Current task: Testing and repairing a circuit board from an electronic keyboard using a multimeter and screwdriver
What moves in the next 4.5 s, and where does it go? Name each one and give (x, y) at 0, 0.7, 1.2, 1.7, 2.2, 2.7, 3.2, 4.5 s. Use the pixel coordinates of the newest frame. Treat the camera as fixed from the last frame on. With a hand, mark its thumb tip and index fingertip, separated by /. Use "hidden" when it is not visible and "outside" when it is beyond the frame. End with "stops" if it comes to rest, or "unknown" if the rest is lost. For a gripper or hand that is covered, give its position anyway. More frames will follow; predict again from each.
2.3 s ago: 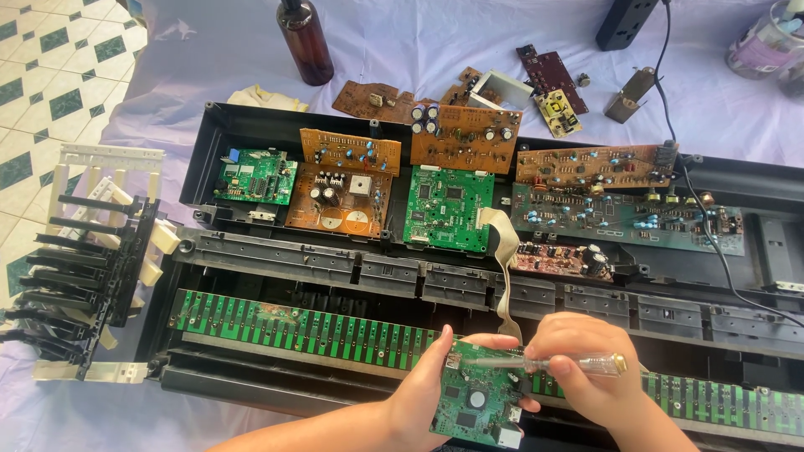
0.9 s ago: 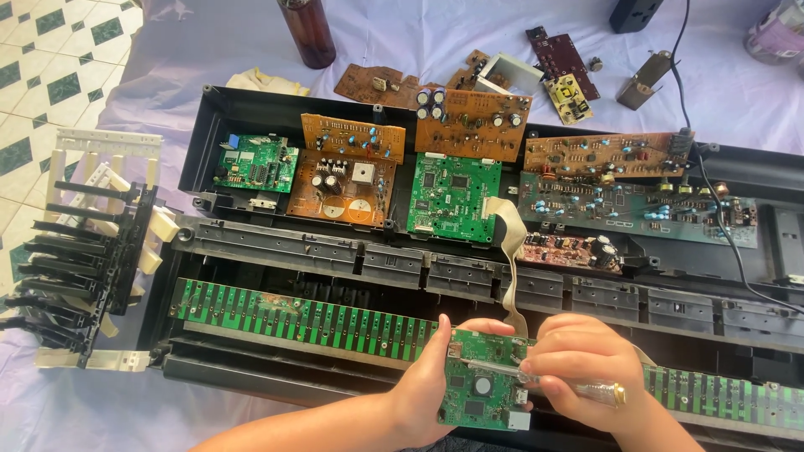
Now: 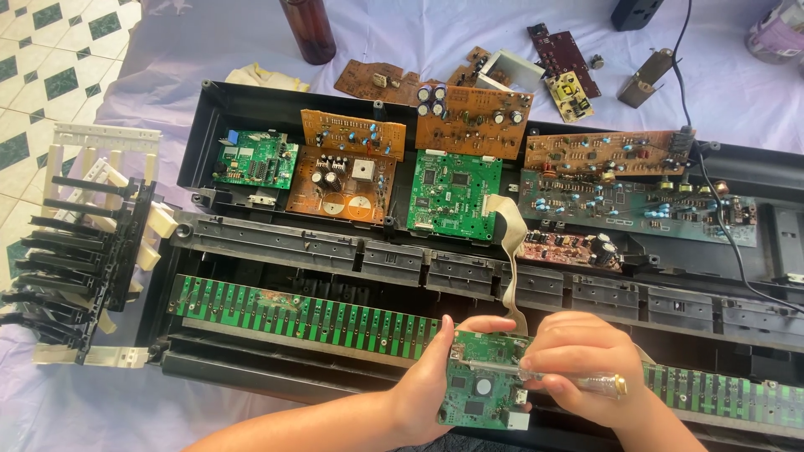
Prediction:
small green circuit board with a round disc: (485, 380) (484, 380) (480, 380) (483, 375) (479, 372) (472, 370) (475, 371) (478, 366)
clear-handled tester screwdriver: (545, 374) (544, 372) (543, 357) (538, 371) (529, 381) (564, 397) (557, 391) (567, 399)
left hand: (448, 313)/(510, 322) (446, 310)/(507, 320) (445, 309)/(508, 323) (442, 312)/(501, 323) (434, 307)/(490, 313) (429, 307)/(485, 312) (434, 309)/(488, 313) (437, 306)/(490, 309)
right hand: (537, 381)/(527, 374) (537, 373)/(530, 369) (541, 362)/(534, 356) (536, 374)/(526, 369) (525, 382)/(517, 376) (575, 395)/(559, 388) (570, 394)/(552, 383) (575, 397)/(560, 391)

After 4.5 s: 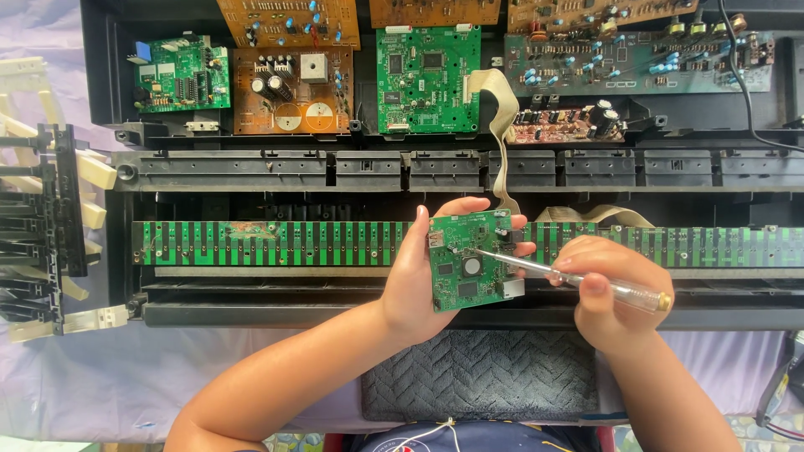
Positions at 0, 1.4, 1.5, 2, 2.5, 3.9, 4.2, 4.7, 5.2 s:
left hand: (424, 204)/(483, 197) (425, 204)/(488, 205) (425, 206)/(492, 211) (426, 210)/(497, 219) (480, 239)/(495, 219) (473, 227)/(495, 216) (473, 225)/(493, 220) stops
right hand: (580, 274)/(564, 270) (592, 272)/(573, 266) (591, 289)/(567, 268) (574, 298)/(555, 277) (593, 284)/(569, 264) (586, 276)/(565, 263) (584, 279)/(566, 266) (572, 281)/(557, 267) (573, 279)/(558, 270)

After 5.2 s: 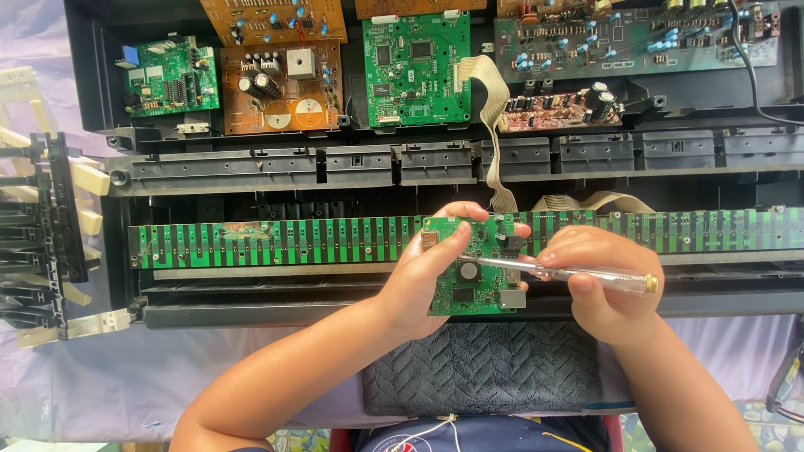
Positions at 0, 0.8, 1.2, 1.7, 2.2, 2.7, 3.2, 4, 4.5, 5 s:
clear-handled tester screwdriver: (558, 272) (562, 271) (567, 261) (548, 282) (534, 291) (533, 301) (551, 291) (521, 304) (522, 307) (530, 295)
left hand: (465, 226)/(479, 215) (455, 224)/(471, 211) (440, 222)/(468, 210) (402, 213)/(468, 207) (412, 218)/(474, 210) (412, 215)/(475, 207) (406, 212)/(472, 206) (395, 213)/(468, 206) stops
right hand: (566, 273)/(550, 263) (571, 269)/(554, 262) (579, 258)/(561, 255) (554, 289)/(542, 274) (535, 305)/(525, 286) (536, 319)/(523, 296) (549, 298)/(538, 285) (523, 329)/(511, 302) (525, 330)/(511, 308) (530, 311)/(518, 293)

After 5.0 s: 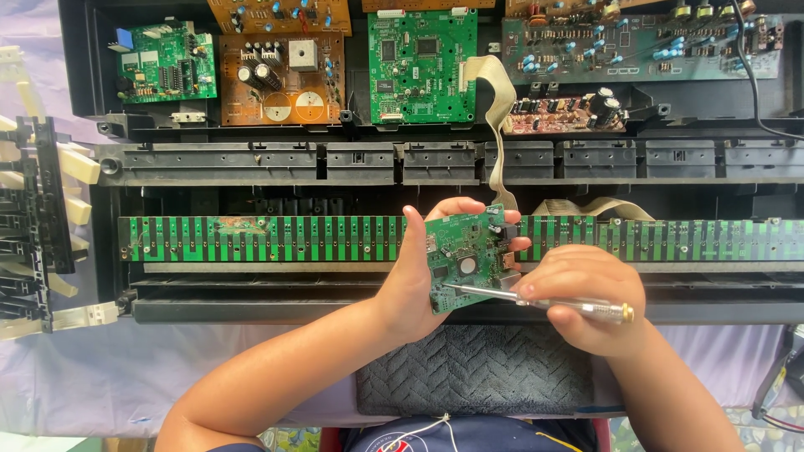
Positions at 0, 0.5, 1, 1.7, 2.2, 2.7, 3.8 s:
clear-handled tester screwdriver: (538, 300) (534, 308) (538, 303) (539, 320) (537, 315) (539, 315) (542, 308)
right hand: (537, 316)/(524, 297) (541, 319)/(528, 302) (542, 320)/(529, 300) (539, 325)/(525, 317) (538, 322)/(526, 316) (535, 320)/(528, 313) (541, 317)/(529, 308)

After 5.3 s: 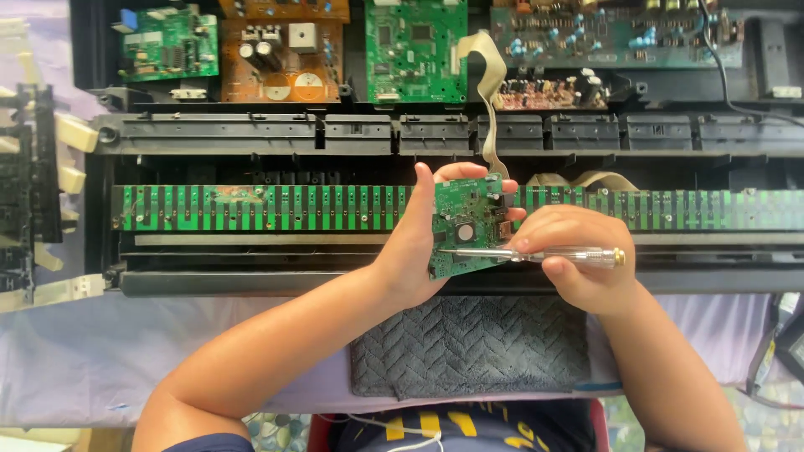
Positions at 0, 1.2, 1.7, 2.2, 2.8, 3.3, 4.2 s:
clear-handled tester screwdriver: (533, 255) (548, 259) (547, 264) (543, 264) (539, 256) (551, 240) (545, 257)
right hand: (537, 263)/(524, 252) (541, 267)/(535, 253) (533, 274)/(529, 260) (533, 268)/(527, 258) (535, 263)/(530, 251) (547, 246)/(542, 237) (534, 260)/(530, 251)

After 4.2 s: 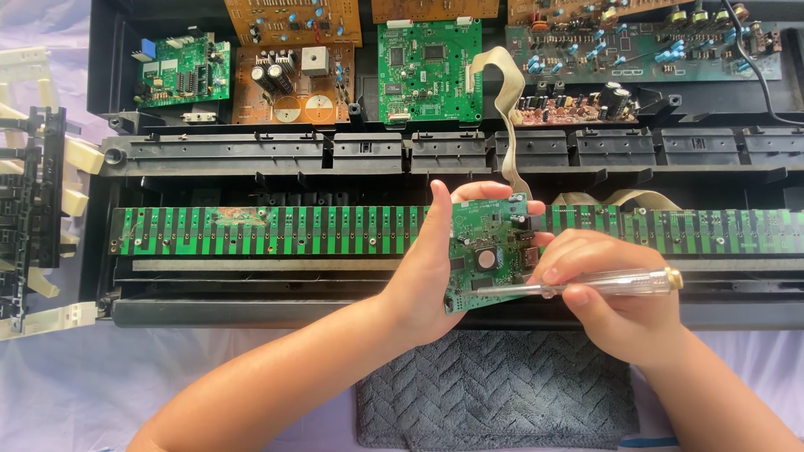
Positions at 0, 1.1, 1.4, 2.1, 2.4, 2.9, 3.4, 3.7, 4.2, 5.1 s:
clear-handled tester screwdriver: (573, 288) (588, 296) (588, 303) (593, 300) (590, 301) (586, 304) (586, 311) (576, 320) (583, 300) (585, 297)
right hand: (560, 291)/(554, 281) (572, 299)/(576, 288) (572, 307)/(573, 295) (575, 304)/(574, 294) (575, 309)/(573, 297) (572, 312)/(568, 301) (568, 318)/(569, 305) (559, 323)/(558, 313) (566, 304)/(565, 296) (568, 299)/(568, 294)

